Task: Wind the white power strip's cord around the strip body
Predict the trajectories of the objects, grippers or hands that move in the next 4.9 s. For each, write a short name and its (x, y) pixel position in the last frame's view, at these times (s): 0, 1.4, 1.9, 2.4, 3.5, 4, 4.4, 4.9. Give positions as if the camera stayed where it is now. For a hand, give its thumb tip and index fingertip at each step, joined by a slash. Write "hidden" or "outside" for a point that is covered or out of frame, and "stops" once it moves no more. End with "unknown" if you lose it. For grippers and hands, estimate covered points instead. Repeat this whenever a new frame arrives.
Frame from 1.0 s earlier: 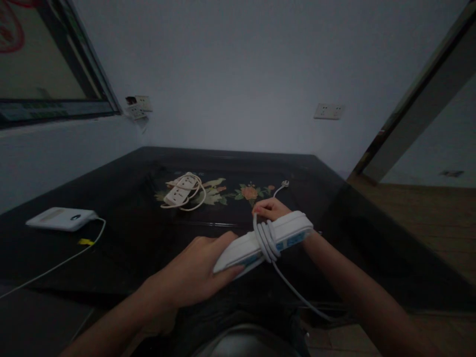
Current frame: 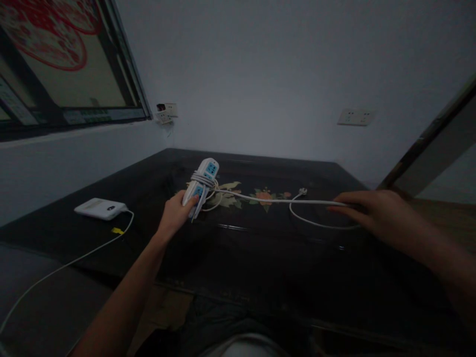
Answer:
white power strip with blue sockets and cord: (201, 185) (262, 245) (298, 281) (252, 208) (238, 199) (254, 218) (265, 230) (277, 253)
left hand: (201, 197)/(198, 200) (237, 259)/(242, 243) (254, 286)/(272, 267) (234, 238)/(228, 216) (230, 210)/(232, 211) (243, 233)/(245, 229) (251, 244)/(253, 230) (254, 269)/(264, 247)
right hand: (327, 206)/(329, 213) (316, 130)/(321, 130) (292, 146)/(298, 151) (291, 185)/(301, 197) (300, 218)/(295, 216) (334, 188)/(339, 190) (312, 199)/(310, 204) (265, 210)/(269, 212)

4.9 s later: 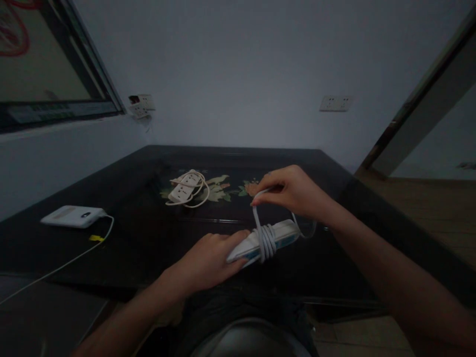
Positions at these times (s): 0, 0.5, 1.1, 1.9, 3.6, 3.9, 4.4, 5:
white power strip with blue sockets and cord: (264, 242) (275, 263) (197, 184) (219, 203) (240, 215) (221, 193) (197, 183) (202, 189)
left hand: (243, 260)/(253, 237) (243, 279)/(249, 255) (193, 199)/(195, 194) (211, 216)/(209, 208) (219, 240)/(211, 217) (207, 219)/(199, 195) (191, 200)/(192, 193) (196, 206)/(191, 196)
right hand: (248, 201)/(253, 202) (250, 218)/(256, 222) (272, 212)/(274, 215) (300, 204)/(308, 207) (259, 193)/(264, 203) (249, 195)/(259, 208) (255, 203)/(258, 205) (250, 225)/(247, 221)

